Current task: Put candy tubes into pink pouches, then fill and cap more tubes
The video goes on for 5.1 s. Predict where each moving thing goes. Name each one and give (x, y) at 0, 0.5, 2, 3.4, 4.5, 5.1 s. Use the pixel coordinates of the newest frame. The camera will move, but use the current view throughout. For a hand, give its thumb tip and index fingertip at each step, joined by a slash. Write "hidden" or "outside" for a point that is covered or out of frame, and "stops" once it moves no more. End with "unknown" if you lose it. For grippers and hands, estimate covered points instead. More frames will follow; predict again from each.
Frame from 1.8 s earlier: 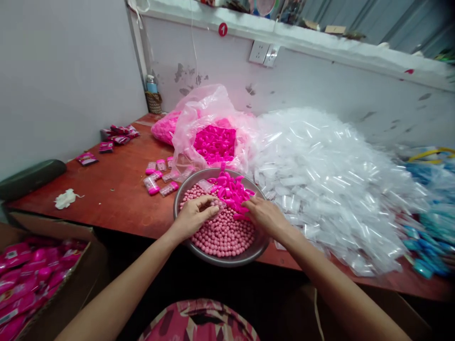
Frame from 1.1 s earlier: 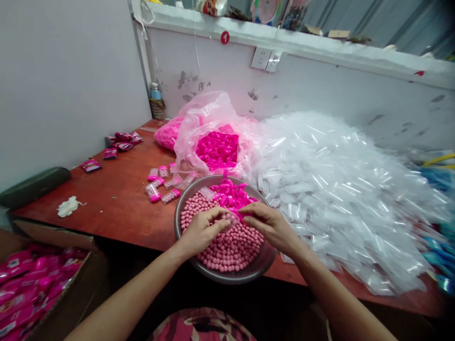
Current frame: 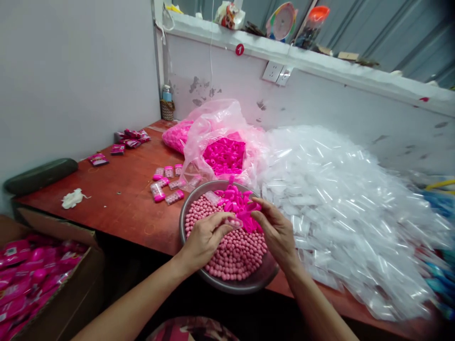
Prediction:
clear candy tube: (234, 223) (226, 231) hidden (170, 207) stops
pink tube cap: (245, 217) (232, 231) hidden (177, 210) stops
clear candy tube: (213, 198) (213, 198) (211, 199) (207, 214) (224, 217) (221, 219)
left hand: (233, 226)/(239, 218) (228, 233)/(237, 226) (183, 179)/(182, 166) (209, 216)/(214, 206) (222, 224)/(227, 219) (225, 224)/(231, 217)
right hand: (252, 214)/(251, 202) (239, 238)/(225, 220) (217, 198)/(212, 192) (222, 234)/(218, 224) (235, 218)/(231, 218) (228, 213)/(220, 205)

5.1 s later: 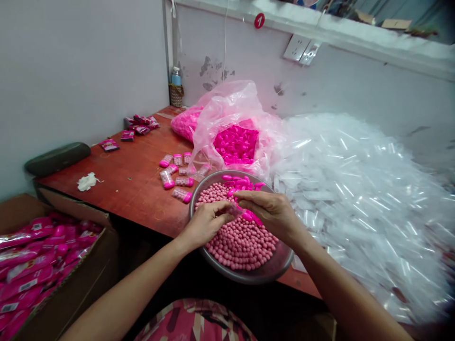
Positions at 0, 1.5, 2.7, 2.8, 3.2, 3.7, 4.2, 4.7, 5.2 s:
clear candy tube: (233, 209) (229, 207) (236, 217) (236, 214) (238, 209) (235, 211) (263, 220) (255, 215) (247, 215)
pink tube cap: hidden hidden hidden hidden (252, 206) (262, 201) (288, 214) (276, 212) (265, 210)
left hand: (237, 215)/(243, 208) (232, 207)/(232, 206) (238, 218)/(246, 211) (236, 215)/(243, 208) (235, 211)/(240, 205) (234, 213)/(238, 215) (258, 224)/(261, 224) (250, 218)/(255, 215) (246, 217)/(252, 212)
right hand: (242, 204)/(233, 195) (242, 213)/(236, 203) (255, 226)/(236, 216) (257, 225)/(242, 214) (256, 209)/(249, 195) (265, 204)/(261, 193) (287, 215)/(281, 204) (276, 215)/(271, 199) (269, 214)/(263, 198)

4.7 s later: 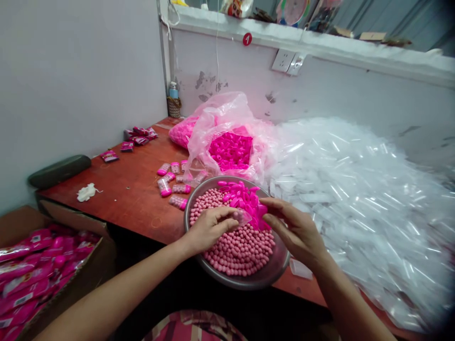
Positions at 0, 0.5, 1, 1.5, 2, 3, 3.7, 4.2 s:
clear candy tube: (242, 217) (235, 217) (226, 218) (220, 213) (234, 222) (186, 183) hidden hidden
pink tube cap: (262, 213) (251, 211) (234, 217) (232, 207) (242, 221) (193, 188) hidden hidden
clear candy tube: hidden hidden hidden hidden hidden (301, 231) (223, 209) (196, 202)
left hand: (241, 221)/(246, 218) (236, 219)/(243, 215) (229, 223)/(237, 215) (224, 209)/(229, 201) (229, 221)/(235, 214) (253, 223)/(257, 206) (224, 208)/(223, 202) (210, 204)/(205, 188)
right hand: (265, 216)/(260, 201) (258, 216)/(252, 201) (244, 227)/(235, 214) (255, 222)/(248, 201) (244, 217)/(232, 218) (305, 242)/(309, 231) (265, 233)/(249, 228) (235, 216)/(229, 209)

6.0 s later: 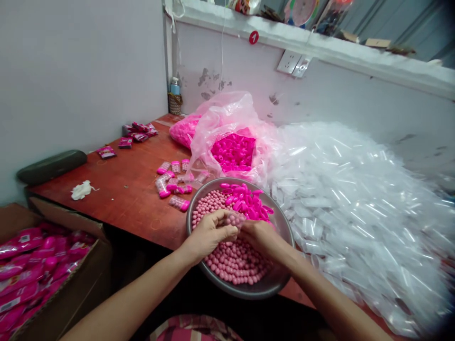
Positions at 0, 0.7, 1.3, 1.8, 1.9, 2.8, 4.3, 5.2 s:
clear candy tube: (233, 221) (229, 210) (231, 213) (236, 227) (233, 230) (234, 230) (234, 229) (221, 203)
pink tube cap: hidden (238, 200) (243, 211) (244, 223) (240, 229) (241, 228) (242, 226) (229, 199)
left hand: (242, 229)/(241, 219) (233, 215)/(233, 208) (236, 219)/(237, 217) (238, 230)/(244, 224) (238, 233)/(245, 224) (241, 233)/(247, 223) (235, 227)/(242, 218) (223, 202)/(225, 191)
right hand: (239, 231)/(236, 237) (243, 208)/(236, 207) (244, 220)/(247, 215) (245, 236)/(244, 226) (247, 241)/(246, 234) (258, 228)/(247, 223) (249, 225)/(246, 221) (258, 214)/(248, 205)

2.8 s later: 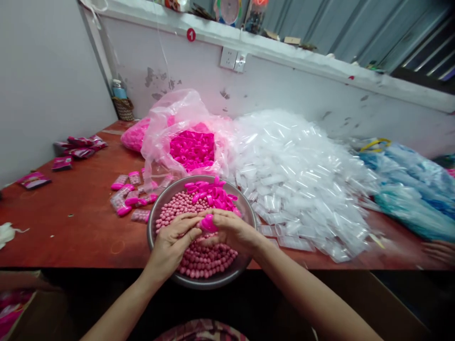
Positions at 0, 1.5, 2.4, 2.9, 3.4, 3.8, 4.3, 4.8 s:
clear candy tube: (200, 227) (200, 227) (182, 205) (147, 198) stops
pink tube cap: (208, 224) (208, 221) (192, 198) (155, 194) stops
clear candy tube: hidden hidden hidden (229, 217) (210, 218) (190, 218) (193, 213) (201, 221)
left hand: (200, 229)/(206, 217) (194, 225)/(201, 215) (176, 205)/(180, 192) (199, 222)/(203, 212) (180, 213)/(184, 206) (193, 225)/(195, 210) (197, 220)/(198, 212) (200, 231)/(201, 224)
right hand: (212, 220)/(203, 218) (207, 219)/(206, 216) (211, 207)/(205, 200) (227, 219)/(228, 214) (198, 235)/(194, 239) (197, 223)/(199, 212) (213, 216)/(208, 212) (211, 222)/(211, 224)

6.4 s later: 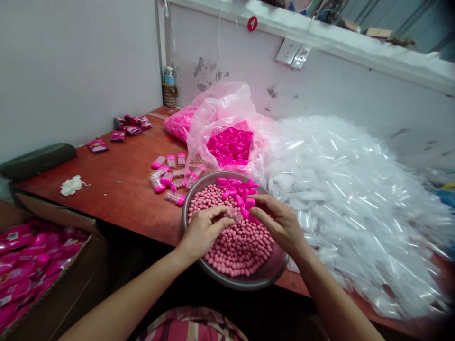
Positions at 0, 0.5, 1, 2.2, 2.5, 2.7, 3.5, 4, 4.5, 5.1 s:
clear candy tube: (234, 215) (231, 225) (232, 220) (184, 190) (173, 183) stops
pink tube cap: (250, 204) (239, 224) (241, 214) (193, 188) (183, 182) stops
clear candy tube: hidden hidden hidden hidden hidden (299, 239) (222, 212) (205, 204) (204, 204) (239, 221)
left hand: (233, 219)/(237, 218) (237, 228)/(245, 219) (233, 219)/(239, 209) (206, 174)/(199, 155) (237, 208)/(237, 199) (248, 220)/(249, 208) (224, 215)/(222, 212) (217, 205)/(215, 195) (212, 205)/(214, 194) (241, 224)/(242, 214)
right hand: (252, 209)/(247, 200) (249, 234)/(236, 216) (267, 227)/(257, 212) (302, 230)/(295, 226) (300, 248)/(288, 238) (302, 245)/(297, 233) (267, 218)/(264, 206) (240, 219)/(231, 216) (224, 229)/(221, 214) (249, 224)/(243, 217)

